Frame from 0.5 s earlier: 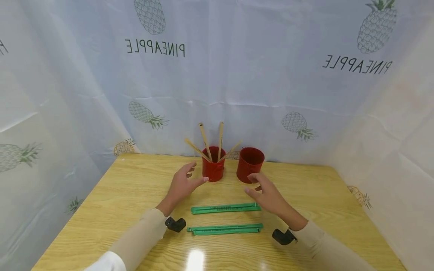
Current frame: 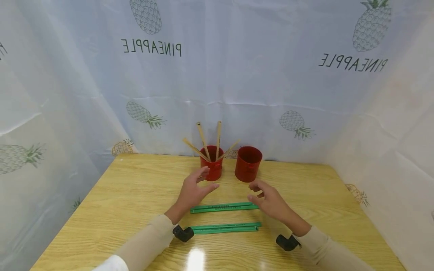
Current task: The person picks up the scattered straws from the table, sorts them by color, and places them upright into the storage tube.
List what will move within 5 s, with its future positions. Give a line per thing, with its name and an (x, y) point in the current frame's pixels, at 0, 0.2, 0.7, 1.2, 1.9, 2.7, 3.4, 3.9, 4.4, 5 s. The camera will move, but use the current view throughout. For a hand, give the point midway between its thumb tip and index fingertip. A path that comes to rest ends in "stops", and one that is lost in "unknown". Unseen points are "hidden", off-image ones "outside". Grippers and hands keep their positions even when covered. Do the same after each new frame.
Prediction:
green wrapped straw: (225, 209) (225, 209) (225, 209) (225, 209) (225, 209) (234, 227) (250, 197) (264, 172) (267, 151) (265, 131)
left hand: (213, 177) (222, 179) (237, 168) (242, 161) (245, 157) stops
right hand: (249, 194) (249, 198) (243, 204) (240, 213) (238, 215) (254, 226) (261, 213) (259, 191) (261, 171) (258, 150)

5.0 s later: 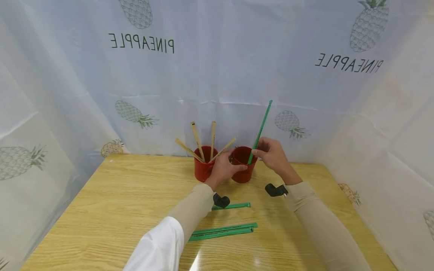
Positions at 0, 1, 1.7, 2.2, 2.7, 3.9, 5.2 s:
green wrapped straw: (260, 132) (236, 148) stops
green wrapped straw: (223, 207) (223, 207) (223, 207) (222, 210) (223, 212) (258, 170) (254, 129)
right hand: (254, 151) (247, 164) (238, 214) (235, 212) (243, 218) (256, 192) (252, 151)

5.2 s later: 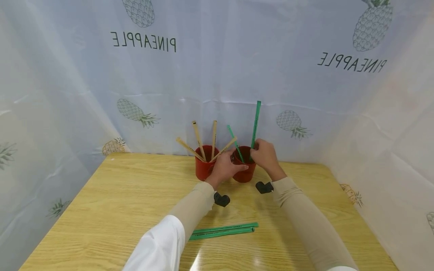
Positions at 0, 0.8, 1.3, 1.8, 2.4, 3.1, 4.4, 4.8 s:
green wrapped straw: (256, 128) (241, 146) stops
green wrapped straw: (223, 228) (223, 228) (223, 228) (223, 228) (227, 226) (242, 227) (274, 145) (273, 131)
right hand: (253, 151) (254, 155) (248, 189) (237, 228) (245, 232) (264, 231) (260, 168) (259, 152)

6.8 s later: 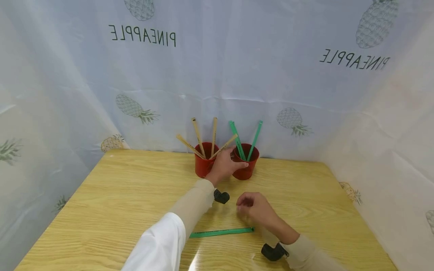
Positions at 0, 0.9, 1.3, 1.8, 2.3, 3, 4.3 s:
green wrapped straw with bent tip: (221, 233) (228, 234) (241, 233) (253, 205) (269, 163) (276, 139) (257, 156)
right hand: (238, 208) (245, 243) (256, 240) (265, 217) (266, 178) (265, 150) (259, 158)

